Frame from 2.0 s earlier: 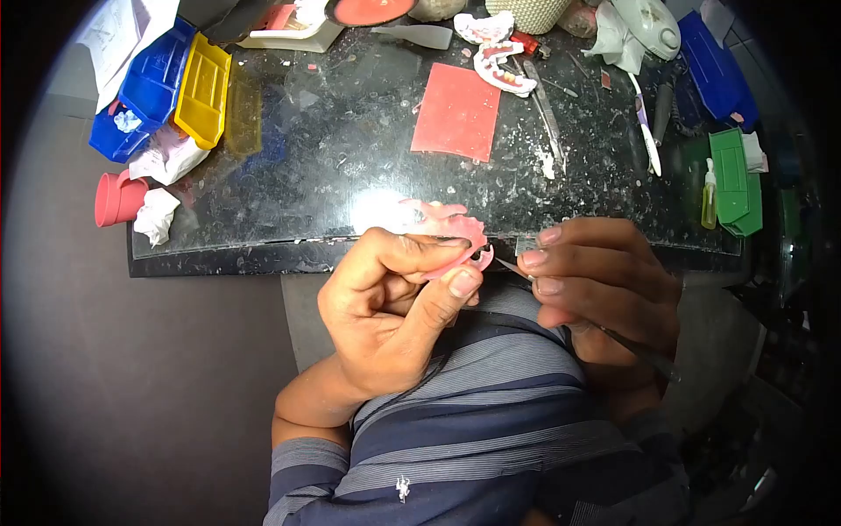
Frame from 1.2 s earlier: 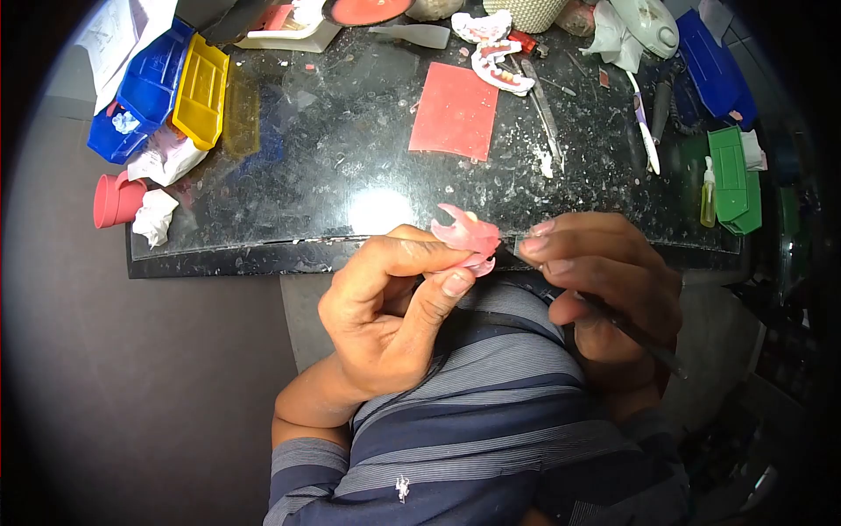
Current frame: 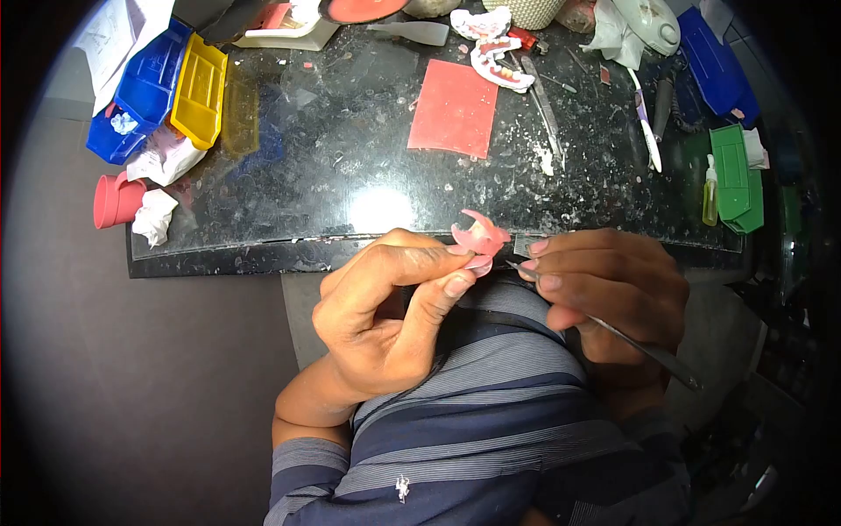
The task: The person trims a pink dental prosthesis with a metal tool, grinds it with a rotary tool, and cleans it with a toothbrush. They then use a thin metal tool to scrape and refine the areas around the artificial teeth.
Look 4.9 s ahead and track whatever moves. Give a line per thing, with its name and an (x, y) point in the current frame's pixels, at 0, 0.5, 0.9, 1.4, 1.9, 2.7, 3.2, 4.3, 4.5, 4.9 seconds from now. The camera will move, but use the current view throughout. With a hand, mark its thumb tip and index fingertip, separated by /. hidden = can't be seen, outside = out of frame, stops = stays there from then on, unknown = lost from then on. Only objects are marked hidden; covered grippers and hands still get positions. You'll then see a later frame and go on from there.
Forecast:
pink partial denture: (482, 239) (481, 262) (488, 266) (498, 259) (503, 253) (484, 246) (467, 235) (500, 259) (494, 265) (459, 248)
metal scalpel: (602, 323) (581, 242) (587, 249) (596, 331) (580, 344) (582, 321) (612, 320) (572, 357) (578, 320) (643, 295)
left hand: (459, 267)/(459, 256) (445, 283)/(440, 258) (444, 285)/(460, 268) (458, 277)/(462, 268) (450, 282)/(459, 274) (440, 274)/(443, 266) (426, 263)/(430, 256) (444, 312)/(461, 267) (433, 314)/(456, 279) (421, 281)/(425, 264)
right hand: (548, 332)/(555, 283) (591, 243)/(551, 244) (578, 270)/(540, 256) (533, 346)/(544, 300) (513, 339)/(529, 303) (519, 294)/(528, 272) (549, 309)/(566, 277) (512, 323)/(519, 301) (521, 288)/(526, 265) (557, 280)/(569, 251)

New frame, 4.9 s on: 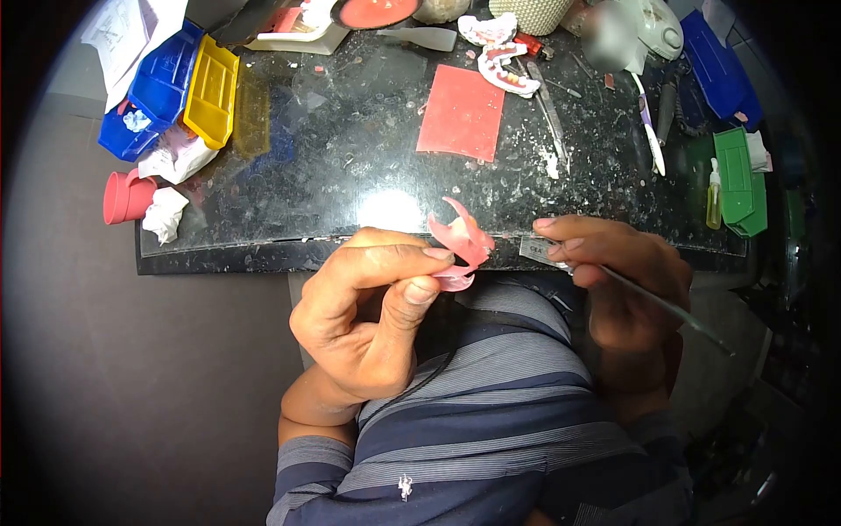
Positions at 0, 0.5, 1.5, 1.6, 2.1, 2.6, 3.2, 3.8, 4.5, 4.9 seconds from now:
pink partial denture: (465, 245) (460, 230) (478, 255) (489, 269) (492, 278) (489, 269) (462, 277) (419, 249) (397, 228) (421, 185)
metal scalpel: (644, 292) (648, 289) (606, 325) (606, 332) (615, 321) (614, 347) (600, 359) (542, 236) (491, 145) (491, 145)
left hand: (429, 276)/(433, 260) (418, 270)/(422, 254) (443, 291)/(451, 276) (444, 299)/(456, 291) (442, 297)/(453, 292) (470, 304)/(473, 259) (478, 302)/(473, 254) (434, 262)/(433, 239) (408, 242)/(396, 204) (418, 192)/(403, 154)
right hand: (560, 277)/(571, 249) (571, 282)/(579, 243) (550, 336)/(567, 283) (551, 345)/(561, 295) (560, 345)/(558, 291) (554, 375)/(557, 311) (569, 404)/(549, 333) (599, 178)/(561, 216) (671, 117)/(685, 152) (651, 113)/(663, 134)

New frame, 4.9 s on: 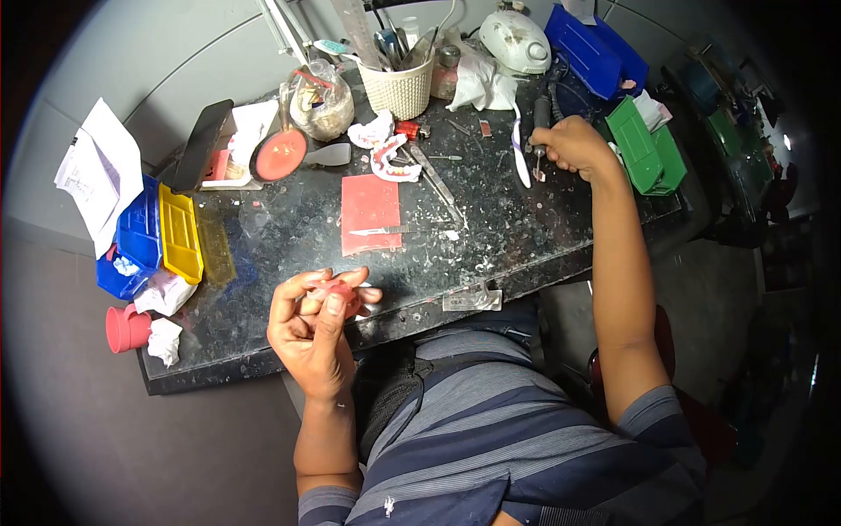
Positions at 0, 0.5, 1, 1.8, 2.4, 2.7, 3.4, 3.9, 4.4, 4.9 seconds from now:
pink partial denture: (338, 292) (353, 252) (356, 238) (366, 247) (378, 250) (378, 247) (375, 252) (378, 253) (363, 264) (366, 253)
black rotary handpiece: (541, 129) (574, 104) (468, 201) (466, 215) (468, 208) (473, 204) (474, 211) (488, 186) (485, 193) (486, 194)
left hand: (336, 298)/(321, 274) (340, 257)/(327, 236) (370, 244)/(346, 221) (374, 241)/(353, 222) (380, 246)/(365, 223) (380, 244)/(364, 222) (378, 245)/(361, 226) (376, 263)/(354, 239) (360, 260)/(342, 234) (354, 258)/(348, 236)
right hand: (530, 138)/(547, 150) (576, 117)/(542, 96) (431, 240)/(426, 197) (424, 249)/(422, 210) (426, 243)/(426, 211) (431, 236)/(433, 205) (437, 258)/(430, 223) (459, 212)/(462, 170) (456, 222)/(457, 177) (459, 222)/(460, 177)

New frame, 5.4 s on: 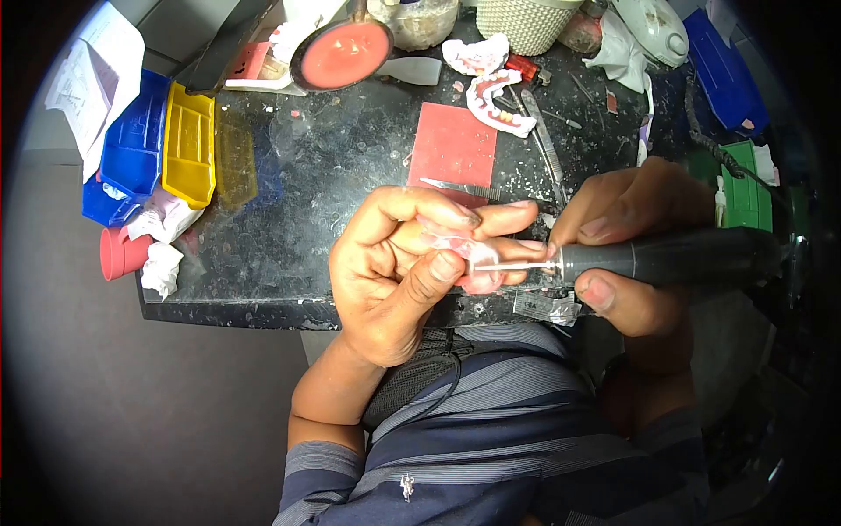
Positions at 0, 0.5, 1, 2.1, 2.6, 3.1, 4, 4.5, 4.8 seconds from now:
pink partial denture: (469, 254) (468, 253) (472, 252) (463, 249) (474, 234) (476, 237) (474, 235) stops
black rotary handpiece: (657, 258) (652, 250) (659, 252) (665, 244) (660, 240) (649, 241) (643, 270) (645, 261) (637, 287)
left hand: (455, 255)/(456, 217) (451, 255)/(466, 220) (464, 258)/(473, 218) (432, 233)/(453, 200) (456, 233)/(447, 183) (454, 229)/(453, 192) (448, 226)/(446, 198) (443, 222)/(437, 192) (445, 221)/(436, 190)
right hand: (582, 283)/(613, 222) (576, 277)/(606, 218) (586, 281)/(609, 223) (618, 247)/(636, 191) (605, 244)/(627, 192) (579, 250)/(608, 197) (556, 310)/(581, 258) (557, 279)/(589, 237) (545, 317)/(571, 275)

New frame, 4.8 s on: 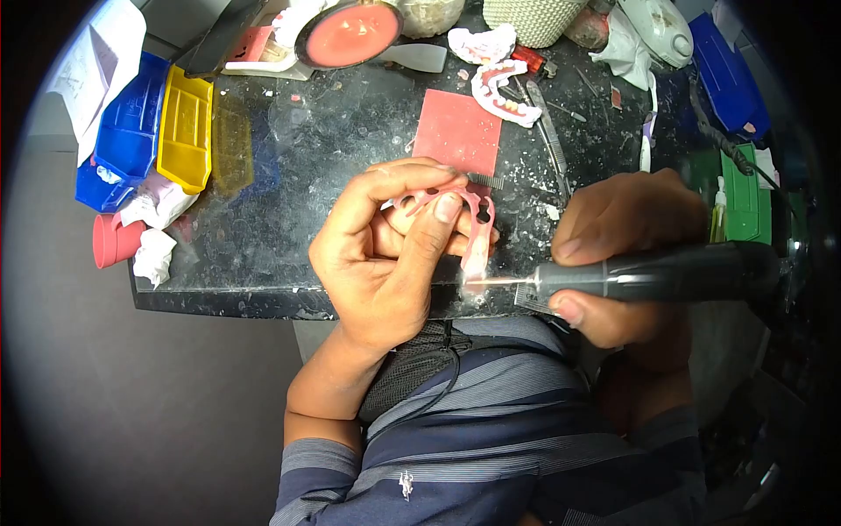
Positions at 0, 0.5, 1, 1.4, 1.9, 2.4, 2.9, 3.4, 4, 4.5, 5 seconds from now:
pink partial denture: (476, 220) (480, 231) (490, 242) (495, 241) (494, 235) (491, 235) (489, 218) (501, 223) (484, 250) (465, 267) (476, 267)
black rotary handpiece: (648, 276) (678, 242) (665, 255) (665, 253) (672, 251) (666, 247) (649, 203) (652, 186) (623, 183) (671, 230) (662, 243)
left hand: (451, 205)/(443, 173) (452, 206)/(457, 189) (470, 216)/(476, 204) (473, 213)/(481, 206) (469, 213)/(479, 207) (472, 210)/(481, 205) (441, 213)/(439, 195) (426, 247)/(475, 182) (522, 258)/(520, 219) (482, 245)/(476, 203) (479, 247)/(467, 205)
right hand: (554, 306)/(582, 263) (613, 271)/(639, 206) (584, 297)/(615, 237) (590, 277)/(620, 232) (583, 282)/(619, 240) (589, 280)/(615, 225) (566, 275)/(553, 241) (562, 264)/(550, 248) (550, 270)/(539, 254) (618, 246)/(593, 197) (591, 257)/(581, 205)

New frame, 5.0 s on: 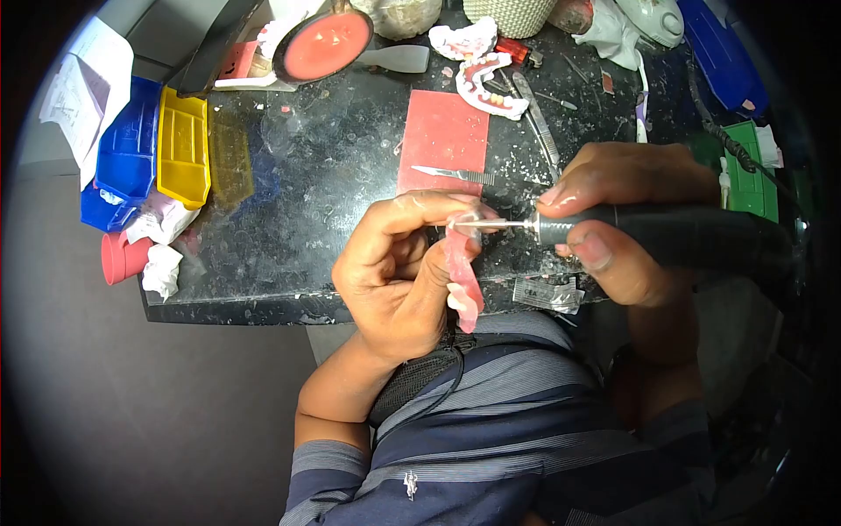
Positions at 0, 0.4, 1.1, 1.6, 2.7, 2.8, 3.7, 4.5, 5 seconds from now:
pink partial denture: (460, 267) (459, 261) (432, 234) (431, 222) (435, 243) (436, 243) (466, 251) (469, 236) (476, 228)
left hand: (462, 247)/(448, 205) (463, 237)/(457, 199) (464, 234)/(465, 202) (460, 241)/(472, 201) (475, 248)/(482, 214) (475, 245)/(483, 212) (480, 241)/(491, 205) (479, 236)/(494, 211) (481, 230)/(497, 214)
right hand: (574, 251)/(560, 198) (578, 244)/(566, 194) (583, 241)/(567, 191) (586, 239)/(574, 193) (594, 232)/(581, 187) (593, 235)/(585, 194) (594, 224)/(589, 190) (575, 234)/(573, 201) (583, 223)/(580, 196)

